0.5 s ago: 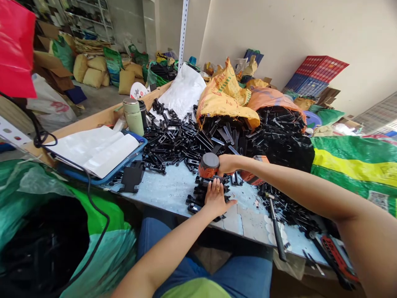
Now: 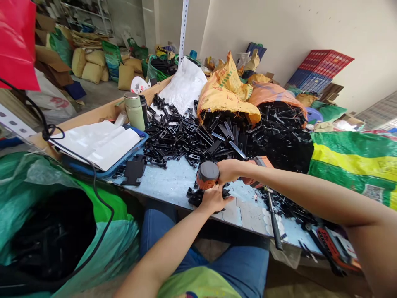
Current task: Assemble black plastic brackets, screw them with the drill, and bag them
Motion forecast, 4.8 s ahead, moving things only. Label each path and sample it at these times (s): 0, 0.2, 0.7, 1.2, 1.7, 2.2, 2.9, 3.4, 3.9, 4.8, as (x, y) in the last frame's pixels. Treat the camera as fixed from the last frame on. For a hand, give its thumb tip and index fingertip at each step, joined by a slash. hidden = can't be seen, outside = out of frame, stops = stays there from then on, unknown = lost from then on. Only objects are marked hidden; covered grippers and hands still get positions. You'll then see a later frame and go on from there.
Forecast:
orange and grey cordless drill: (228, 173) (229, 177) (219, 182) (256, 162) (256, 167) (255, 171) (256, 187) (259, 199) (297, 214) (307, 210)
left hand: (235, 198)/(223, 182) (235, 199)/(223, 185) (234, 198)/(223, 182) (226, 179)/(219, 167) (224, 178)/(219, 167) (228, 184)/(222, 172) (223, 214)/(219, 190) (222, 214)/(222, 191) (221, 211)/(221, 190) (219, 222)/(219, 212)
right hand: (221, 184)/(222, 180) (221, 189)/(221, 186) (213, 194)/(210, 190) (243, 166)/(242, 165) unknown

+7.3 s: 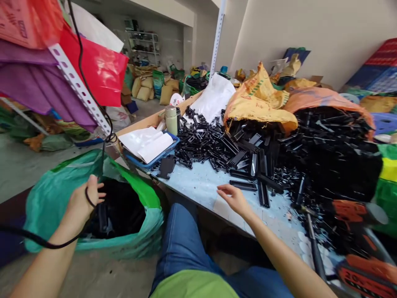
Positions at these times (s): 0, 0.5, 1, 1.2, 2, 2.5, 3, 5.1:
black slotted plastic plate: (243, 185) (240, 186) (249, 199) (252, 200) hidden hidden hidden (254, 212)
short black plastic link: hidden (186, 164) (192, 161) (225, 185) (220, 184) stops
right hand: (218, 192)/(217, 190) (246, 190)/(240, 181) (251, 198)/(246, 191) (252, 202)/(250, 192) unknown

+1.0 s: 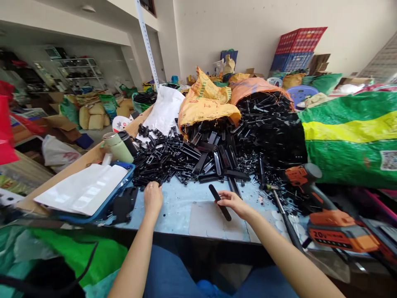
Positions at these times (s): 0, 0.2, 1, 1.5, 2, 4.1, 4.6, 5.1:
black slotted plastic plate: (220, 203) (221, 204) hidden hidden hidden (228, 214) (228, 214) (227, 211)
short black plastic link: (153, 185) (194, 198) (190, 198) (188, 198) (188, 198) (188, 198) (188, 198) (202, 201)
left hand: (162, 187)/(163, 186) (198, 198)/(193, 189) unknown

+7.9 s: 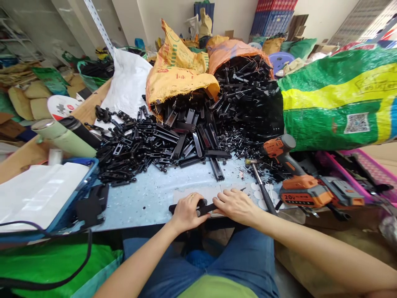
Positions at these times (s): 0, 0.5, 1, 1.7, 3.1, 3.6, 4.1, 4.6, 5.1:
black slotted plastic plate: (189, 205) (196, 201) (196, 201) (196, 201) (189, 202) (183, 205) (200, 203) (215, 265) (189, 168)
short black plastic link: hidden (184, 215) (184, 215) (184, 215) (182, 217) (177, 213) hidden hidden hidden
long black forked plastic arm: (216, 205) (218, 206) (221, 208) (221, 208) (221, 208) (221, 208) (217, 210) (222, 280) hidden
small metal pin: hidden hidden (186, 173) (179, 201) hidden hidden hidden hidden hidden
left hand: (209, 214)/(205, 202) (201, 163)/(204, 161) (188, 176)/(189, 173) (178, 204)/(182, 198) (188, 216)/(183, 220) (183, 212)/(181, 219) (196, 214)/(198, 202) (194, 261)/(212, 259) (192, 168)/(187, 164)
right hand: (214, 211)/(219, 205) (218, 212)/(221, 206) (226, 163)/(225, 162) (210, 196)/(212, 198) (195, 210)/(186, 198) (179, 206)/(173, 198) (212, 215)/(216, 197) (230, 239)/(214, 245) (220, 170)/(223, 161)

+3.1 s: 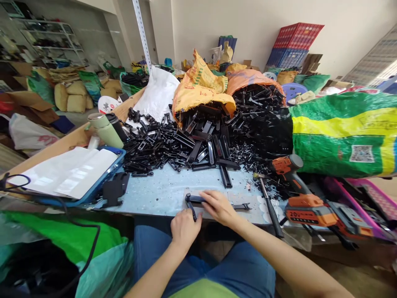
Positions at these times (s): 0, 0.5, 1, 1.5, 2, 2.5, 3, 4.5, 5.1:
black slotted plastic plate: (200, 199) (194, 202) (208, 204) (225, 248) (201, 171) stops
long black forked plastic arm: (234, 207) (234, 207) (226, 210) (238, 239) hidden hidden hidden hidden hidden
black slotted plastic plate: (225, 176) (225, 176) (225, 176) (225, 176) (229, 176) (212, 200) (208, 198) (202, 184) (205, 196)
short black plastic link: hidden hidden hidden hidden hidden hidden (176, 165) (196, 182) (204, 209)
left hand: (198, 212)/(191, 216) (193, 209)/(189, 216) (206, 212)/(207, 201) (214, 230)/(224, 240) (205, 171)/(200, 167) (167, 163)/(169, 162) (179, 163)/(174, 163) (197, 188)/(194, 179) (199, 199)/(204, 192)
right hand: (205, 207)/(199, 195) (192, 200)/(186, 193) (219, 216)/(224, 201) (241, 224)/(224, 233) (229, 177)/(233, 170) (219, 202)/(220, 192) (206, 204)/(204, 191) (207, 186)/(204, 174) (264, 141)/(263, 141)

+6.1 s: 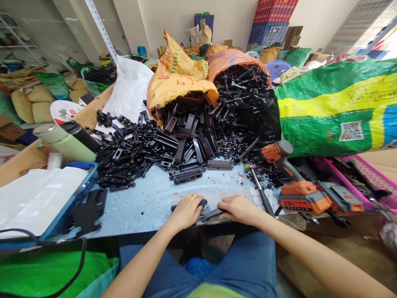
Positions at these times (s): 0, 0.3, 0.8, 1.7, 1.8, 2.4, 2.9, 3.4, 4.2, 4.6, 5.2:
black slotted plastic plate: (191, 204) (188, 207) (190, 206) (204, 206) (204, 206) (203, 206) (204, 207) (208, 204) (191, 185) (185, 180) (185, 180)
long black forked plastic arm: (217, 213) (217, 211) (222, 211) (229, 215) (229, 215) (229, 215) (229, 215) (227, 211) hidden hidden hidden
black slotted plastic plate: (220, 165) (220, 165) (220, 165) (220, 165) (220, 165) (220, 165) (220, 165) (220, 165) (216, 165) (218, 174) (205, 210)
short black plastic link: hidden hidden hidden hidden hidden hidden hidden hidden hidden (160, 169) (159, 192)
small metal pin: hidden hidden hidden hidden (254, 171) (218, 195) (219, 199) hidden hidden hidden hidden
left hand: (202, 207)/(205, 199) (211, 222)/(206, 202) (220, 213)/(218, 197) (184, 194)/(187, 189) (179, 200)/(182, 196) (186, 206)/(189, 199) (190, 208)/(193, 200) (214, 214)/(208, 204) (199, 190)/(193, 174) (168, 170)/(166, 165) (160, 192)/(159, 194)
right hand: (221, 217)/(223, 211) (218, 216)/(222, 211) (222, 214)/(225, 210) (258, 173)/(257, 172) (255, 174)/(255, 171) (222, 199)/(223, 202) (220, 205)/(221, 207) (226, 216)/(231, 208) (213, 169)/(212, 162) (213, 175)/(212, 167) (204, 215)/(195, 204)

